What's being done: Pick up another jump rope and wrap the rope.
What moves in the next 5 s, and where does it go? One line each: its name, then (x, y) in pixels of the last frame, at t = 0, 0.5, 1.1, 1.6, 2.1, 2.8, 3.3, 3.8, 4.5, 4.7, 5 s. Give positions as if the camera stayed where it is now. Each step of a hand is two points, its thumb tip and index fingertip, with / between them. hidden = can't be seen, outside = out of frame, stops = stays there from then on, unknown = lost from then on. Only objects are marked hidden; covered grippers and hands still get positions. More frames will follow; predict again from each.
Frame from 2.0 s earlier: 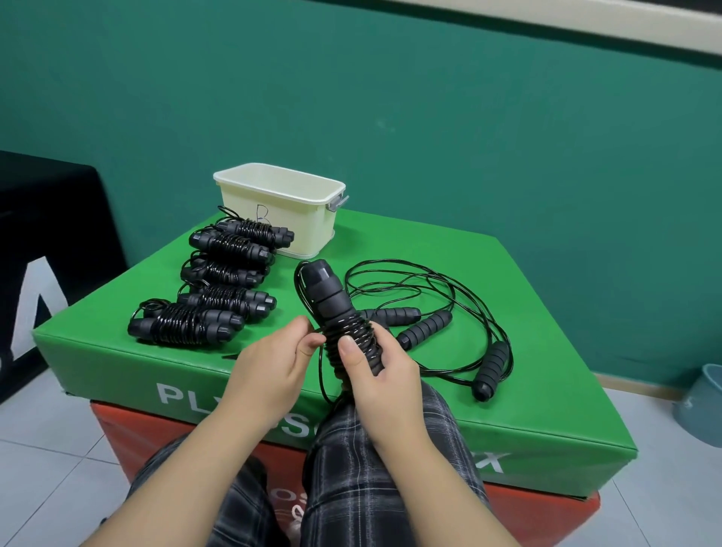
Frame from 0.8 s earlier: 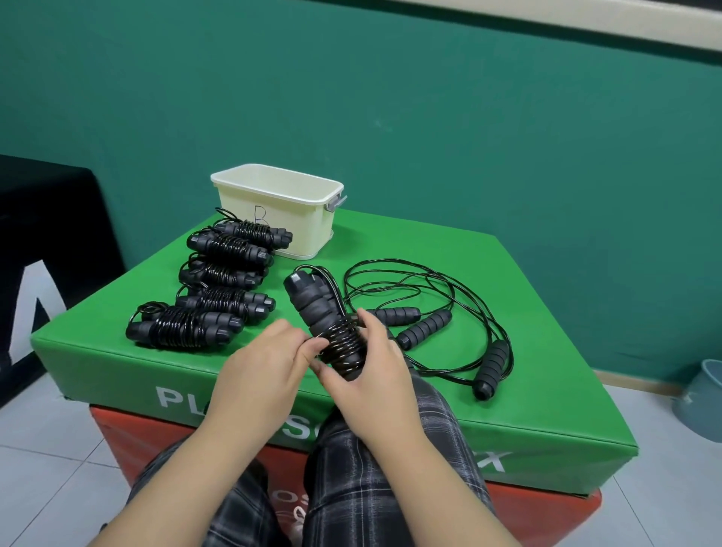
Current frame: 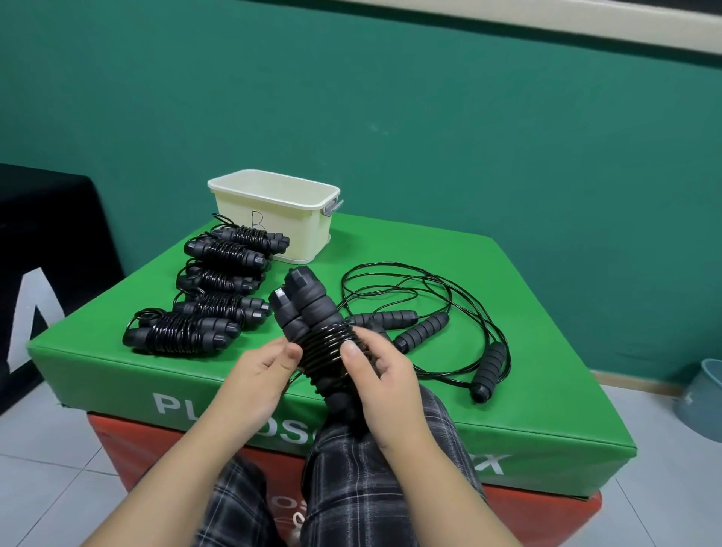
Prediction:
black jump rope wound around its handles: (320, 337) (321, 339) (330, 338) (318, 344) (321, 338) (341, 332) (316, 341) (324, 335) (329, 345) (323, 350) (322, 346)
left hand: (302, 347)/(306, 375) (306, 351)/(284, 385) (306, 344)/(289, 364) (301, 348)/(325, 337) (322, 335)/(312, 380) (318, 332)/(300, 345) (309, 332)/(308, 363) (319, 356)/(294, 379) (302, 333)/(292, 327) (300, 336)/(318, 327) (308, 334)/(309, 340)
right hand: (341, 347)/(331, 326) (310, 370)/(339, 312) (318, 363)/(336, 330) (331, 359)/(330, 336) (293, 379)/(342, 296) (329, 358)/(348, 312) (325, 353)/(323, 313) (294, 379)/(353, 298) (323, 362)/(339, 320) (321, 360)/(327, 324) (339, 340)/(334, 312)

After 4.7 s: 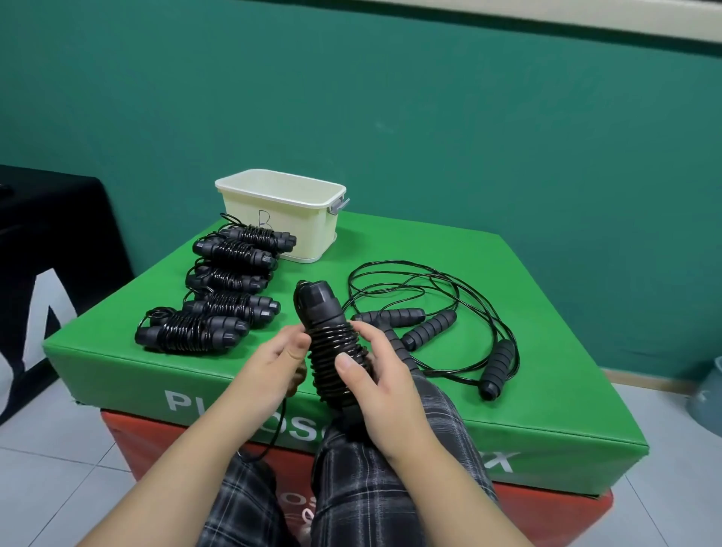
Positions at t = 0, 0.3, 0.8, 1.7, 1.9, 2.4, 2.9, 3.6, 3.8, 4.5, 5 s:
black jump rope wound around its handles: (333, 347) (332, 343) (335, 335) (332, 344) (325, 345) (340, 354) (338, 364) (336, 352) (343, 346) (345, 365) (365, 354)
left hand: (310, 334)/(327, 325) (317, 331)/(319, 337) (327, 331)/(322, 352) (310, 345)/(319, 322) (300, 350)/(322, 347) (333, 353)/(321, 337) (315, 340)/(330, 345) (324, 332)/(319, 341) (321, 332)/(328, 342) (331, 318)/(355, 315) (404, 340)/(373, 318)
right hand: (331, 357)/(336, 322) (348, 338)/(342, 310) (312, 367)/(368, 293) (333, 355)/(331, 330) (324, 371)/(319, 347) (319, 363)/(339, 314) (334, 360)/(342, 336) (312, 373)/(345, 321) (315, 374)/(353, 313) (354, 349)/(361, 301) (410, 333)/(391, 330)

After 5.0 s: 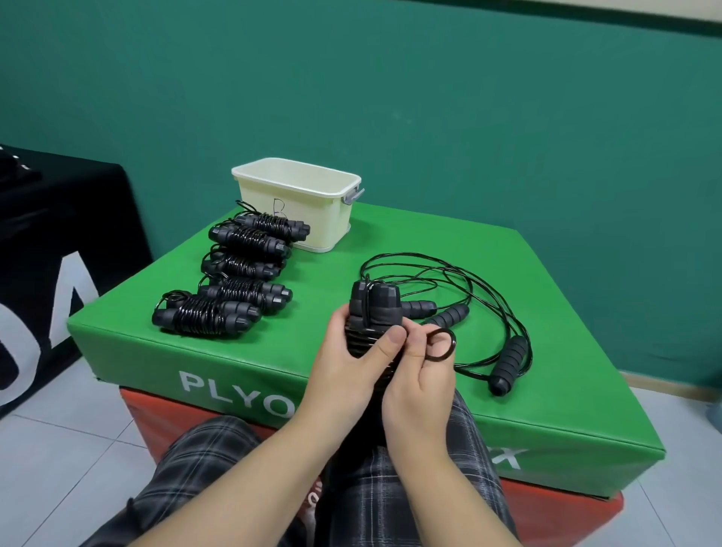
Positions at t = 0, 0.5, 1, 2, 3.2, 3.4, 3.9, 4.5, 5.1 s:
black jump rope wound around its handles: (373, 342) (386, 355) (389, 353) (387, 352) (391, 382) (396, 384) (404, 383) (414, 384) (407, 398)
left hand: (414, 328)/(383, 306) (421, 355)/(398, 316) (439, 382)/(354, 300) (412, 346)/(376, 297) (419, 357)/(400, 327) (426, 355)/(401, 330) (407, 348)/(387, 344) (434, 357)/(405, 324) (419, 353)/(420, 325)
right hand: (419, 322)/(400, 319) (423, 320)/(424, 342) (435, 314)/(426, 348) (432, 319)/(414, 357) (426, 343)/(419, 400) (436, 327)/(431, 375) (429, 349)/(431, 317) (451, 335)/(457, 307) (428, 349)/(458, 310)

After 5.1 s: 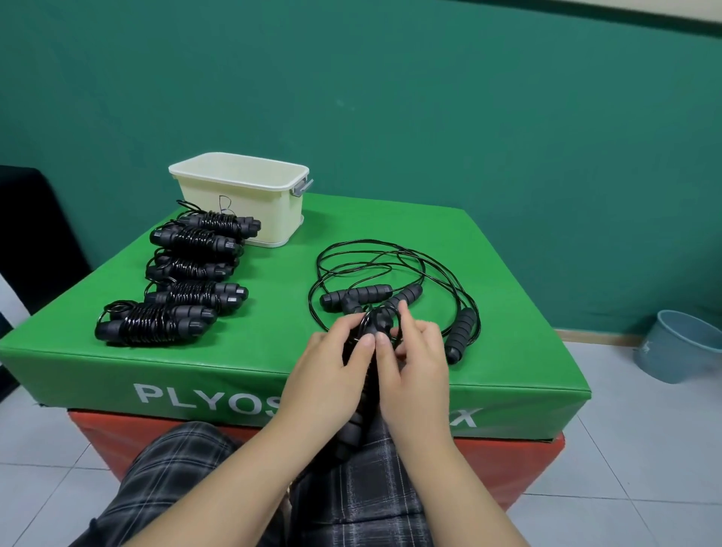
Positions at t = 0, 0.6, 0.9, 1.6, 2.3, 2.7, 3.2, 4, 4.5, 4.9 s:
black jump rope wound around its handles: (363, 378) (370, 397) (368, 398) (372, 402) (373, 406) (379, 408) (389, 405) (376, 412) (379, 412) (361, 412)
left hand: (370, 334)/(371, 309) (389, 345)/(381, 336) (384, 348)/(381, 343) (376, 342)/(374, 345) (379, 342)/(381, 354) (398, 349)/(390, 355) (380, 335)/(370, 338) (389, 347)/(384, 361) (368, 350)/(386, 345) (357, 348)/(377, 343)
right hand: (378, 330)/(403, 290) (387, 340)/(386, 305) (385, 339)/(391, 313) (372, 341)/(374, 322) (385, 351)/(387, 331) (403, 349)/(405, 332) (394, 354)/(396, 342) (400, 350)/(393, 341) (387, 378)/(370, 344) (392, 365)/(363, 333)

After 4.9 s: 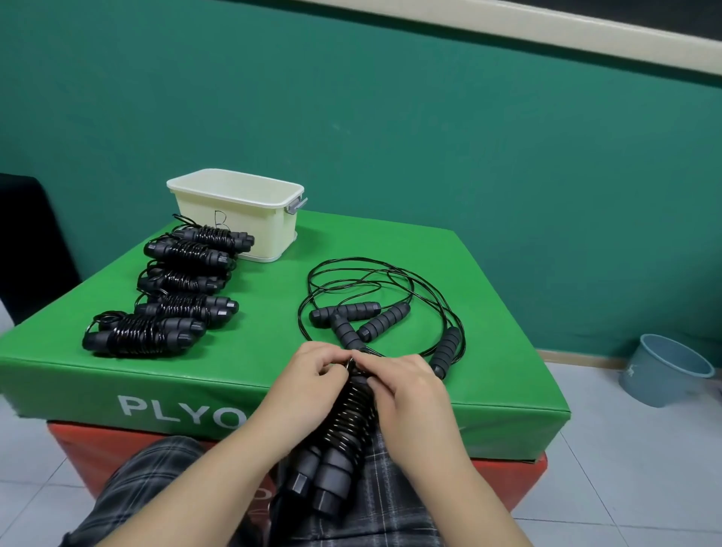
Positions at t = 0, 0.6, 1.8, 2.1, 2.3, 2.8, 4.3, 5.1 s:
black jump rope wound around its handles: (343, 426) (370, 373) (350, 371) (354, 371) (357, 371) (359, 376) (371, 375) (352, 360)
left hand: (342, 363)/(361, 359) (360, 337)/(355, 336) (317, 341)/(313, 344) (328, 338)/(321, 352) (339, 332)/(328, 349) (339, 337)/(324, 349) (364, 341)/(341, 350) (354, 336)/(321, 366)
right hand: (374, 381)/(347, 348) (384, 341)/(379, 315) (338, 361)/(358, 338) (340, 360)/(353, 325) (333, 381)/(355, 315) (338, 373)/(341, 343) (348, 370)/(382, 322) (327, 361)/(367, 313)

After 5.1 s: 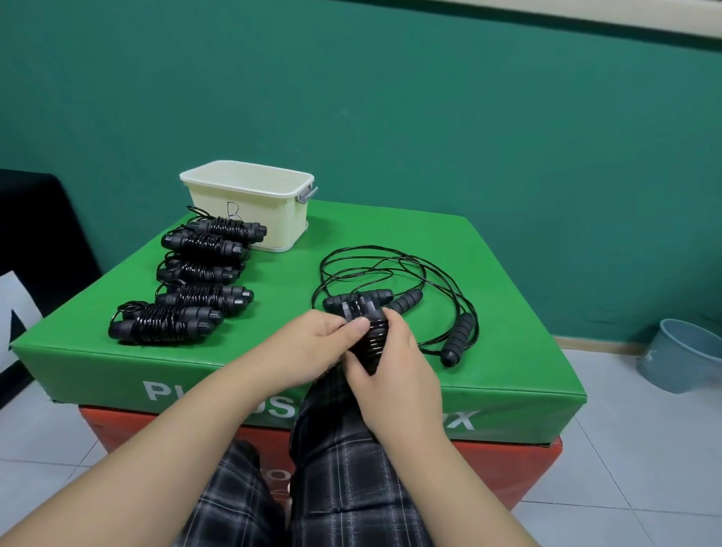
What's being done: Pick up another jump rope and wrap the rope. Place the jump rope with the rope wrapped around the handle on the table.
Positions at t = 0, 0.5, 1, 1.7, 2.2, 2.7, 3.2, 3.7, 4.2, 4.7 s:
black jump rope wound around its handles: (367, 344) (355, 319) (334, 312) (239, 285) (213, 263) (207, 266) stops
loose black jump rope: (411, 299) (411, 299) (411, 299) (411, 299) (411, 299) (411, 299) (411, 299) (411, 299) (398, 299) (395, 296)
left hand: (369, 321)/(337, 350) (339, 300)/(304, 336) (312, 296)/(286, 351) (199, 266)/(199, 291) (172, 243)/(189, 261) (272, 275)/(279, 303) (332, 319)/(331, 306) (356, 298)/(352, 301) (361, 311)/(352, 297) (384, 306)/(357, 324)
right hand: (342, 345)/(381, 298) (334, 350)/(352, 325) (318, 341)/(347, 312) (282, 304)/(301, 286) (292, 309)/(297, 302) (336, 306)/(335, 308) (372, 312)/(380, 299) (399, 326)/(403, 313) (429, 321)/(439, 307) (436, 316)/(452, 297)

